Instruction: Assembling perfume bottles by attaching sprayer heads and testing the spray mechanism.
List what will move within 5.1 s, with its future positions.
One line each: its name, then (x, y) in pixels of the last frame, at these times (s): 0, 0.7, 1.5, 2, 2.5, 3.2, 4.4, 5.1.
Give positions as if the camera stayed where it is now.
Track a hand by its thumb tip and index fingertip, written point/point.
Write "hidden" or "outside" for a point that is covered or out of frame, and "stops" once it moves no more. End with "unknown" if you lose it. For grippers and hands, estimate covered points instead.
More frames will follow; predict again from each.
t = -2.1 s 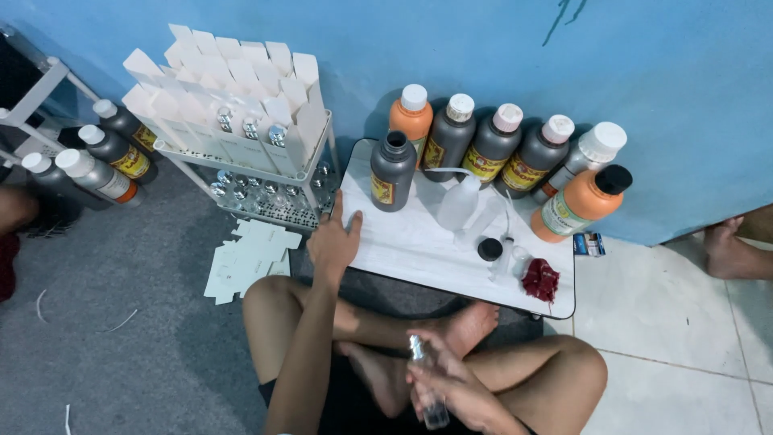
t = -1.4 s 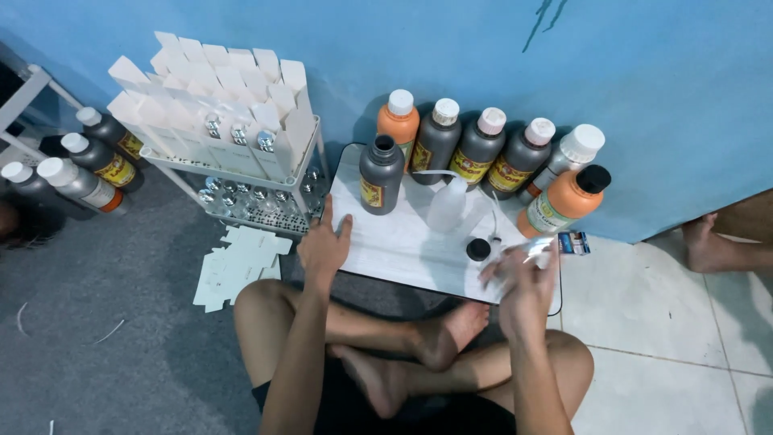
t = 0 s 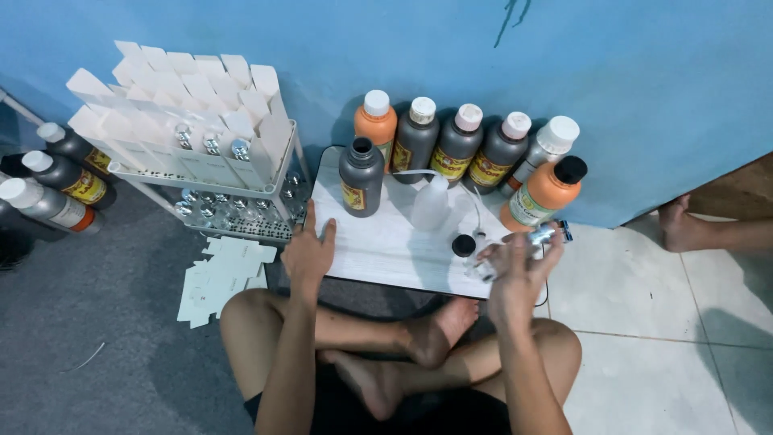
clear glass perfume bottle: (512, 254) (408, 395) (463, 289) (429, 356) (429, 392) (529, 261) (408, 375) (510, 262)
silver perfume cap: (541, 234) (387, 365) (481, 259) (414, 319) (407, 357) (564, 241) (394, 345) (534, 236)
right hand: (505, 245)/(539, 233) (401, 385)/(397, 346) (465, 289)/(464, 271) (431, 329)/(418, 319) (425, 363)/(413, 322) (518, 257)/(549, 224) (407, 343)/(421, 310) (510, 248)/(536, 226)

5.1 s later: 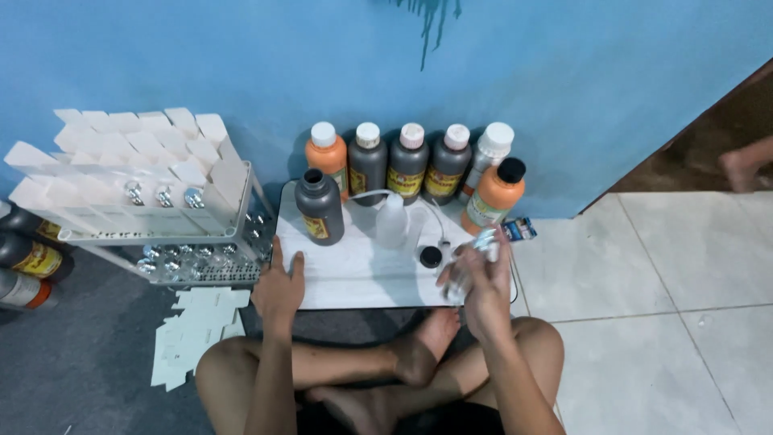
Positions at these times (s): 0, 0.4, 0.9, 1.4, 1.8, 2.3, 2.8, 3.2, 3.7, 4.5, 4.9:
clear glass perfume bottle: (469, 268) (436, 304) (439, 289) (454, 292) (450, 296) (465, 284) (460, 275) (440, 297) (466, 274) (437, 316) (405, 358)
silver perfume cap: (486, 240) (440, 271) (451, 259) (470, 263) (462, 266) (484, 257) (482, 246) (451, 264) (486, 255) (440, 282) (396, 325)
right hand: (464, 256)/(487, 231) (430, 300)/(434, 281) (432, 287)/(441, 265) (448, 277)/(466, 256) (446, 287)/(456, 260) (453, 280)/(478, 244) (454, 266)/(482, 232) (433, 288)/(453, 250) (451, 270)/(470, 249) (426, 314)/(434, 300) (404, 350)/(396, 314)

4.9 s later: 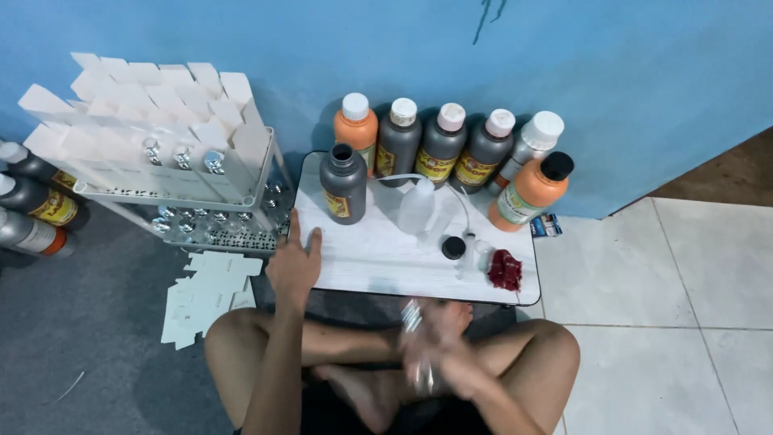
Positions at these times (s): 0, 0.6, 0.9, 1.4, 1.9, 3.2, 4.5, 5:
clear glass perfume bottle: (419, 350) (493, 275) (428, 347) (426, 341) (454, 311) (414, 376) (496, 273) (536, 201)
silver perfume cap: (412, 317) (520, 251) (421, 311) (424, 307) (461, 275) hidden hidden hidden
left hand: (316, 235)/(293, 212) (316, 236)/(292, 215) (316, 237)/(291, 215) (314, 236)/(290, 215) (315, 235)/(289, 215) (411, 364)/(410, 347) (322, 225)/(330, 244) (324, 226)/(331, 246)
right hand: (419, 343)/(412, 305) (484, 269)/(510, 238) (423, 335)/(422, 297) (422, 328)/(421, 297) (452, 307)/(456, 291) (410, 392)/(412, 323) (533, 221)/(493, 275) (579, 177)/(521, 185)

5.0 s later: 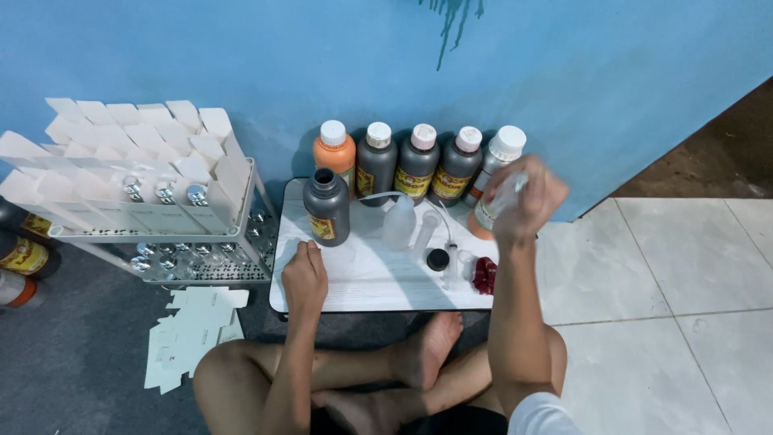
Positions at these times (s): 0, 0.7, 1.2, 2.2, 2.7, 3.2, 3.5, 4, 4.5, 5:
clear glass perfume bottle: (506, 199) (523, 162) (466, 243) (556, 241) (422, 207) (507, 208) (572, 206) (538, 255) (495, 263) (461, 208)
right hand: (541, 175)/(492, 186) (572, 136)/(518, 146) (484, 229)/(460, 237) (616, 229)/(554, 217) (403, 201)/(413, 196) (540, 189)/(496, 199) (623, 200)/(577, 201) (580, 248)/(531, 247) (531, 255)/(493, 261) (437, 206)/(443, 191)

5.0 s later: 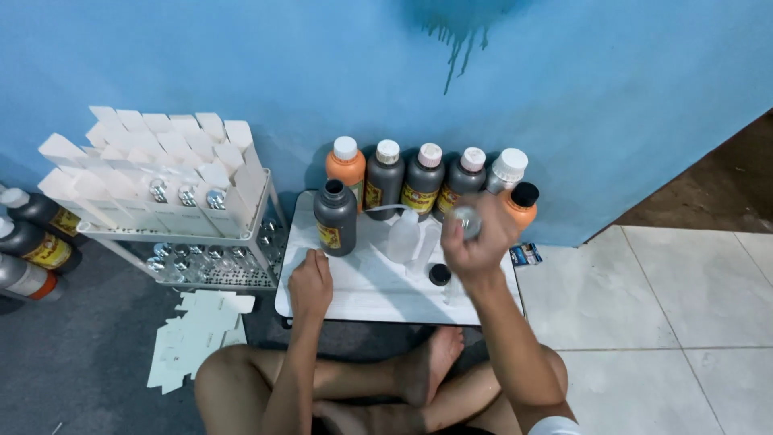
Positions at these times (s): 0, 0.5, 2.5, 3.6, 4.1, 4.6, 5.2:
clear glass perfume bottle: (466, 224) (536, 207) (565, 189) (434, 363) (395, 379) (429, 327) (505, 212)
right hand: (444, 221)/(450, 207) (590, 185)/(538, 198) (647, 178)/(588, 179) (474, 320)/(466, 315) (417, 332)/(451, 322) (402, 340)/(440, 323) (501, 201)/(491, 195)

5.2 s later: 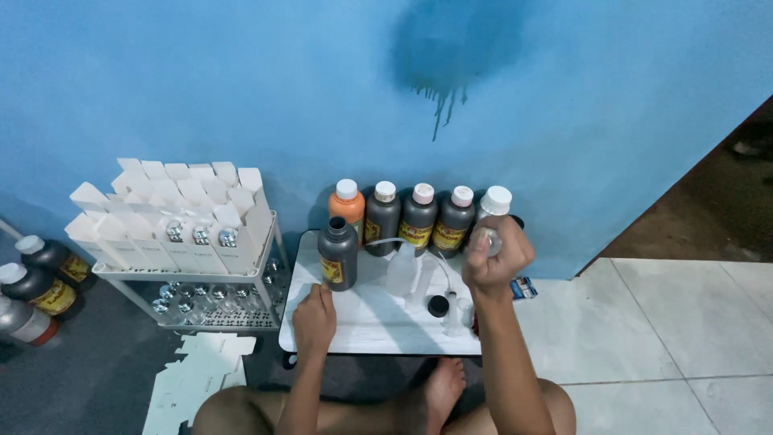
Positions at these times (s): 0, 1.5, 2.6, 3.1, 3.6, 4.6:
clear glass perfume bottle: (487, 243) (379, 420) (383, 322) (383, 322) (383, 322) (304, 348)
silver perfume cap: hidden (378, 413) (384, 313) (384, 313) (384, 313) (301, 339)
left hand: (321, 285)/(326, 302) outside/(361, 400) (370, 418)/(356, 400) (373, 415)/(358, 399) (373, 412)/(360, 397) (287, 360)/(274, 328)
right hand: (480, 230)/(473, 227) (383, 398)/(375, 402) unknown

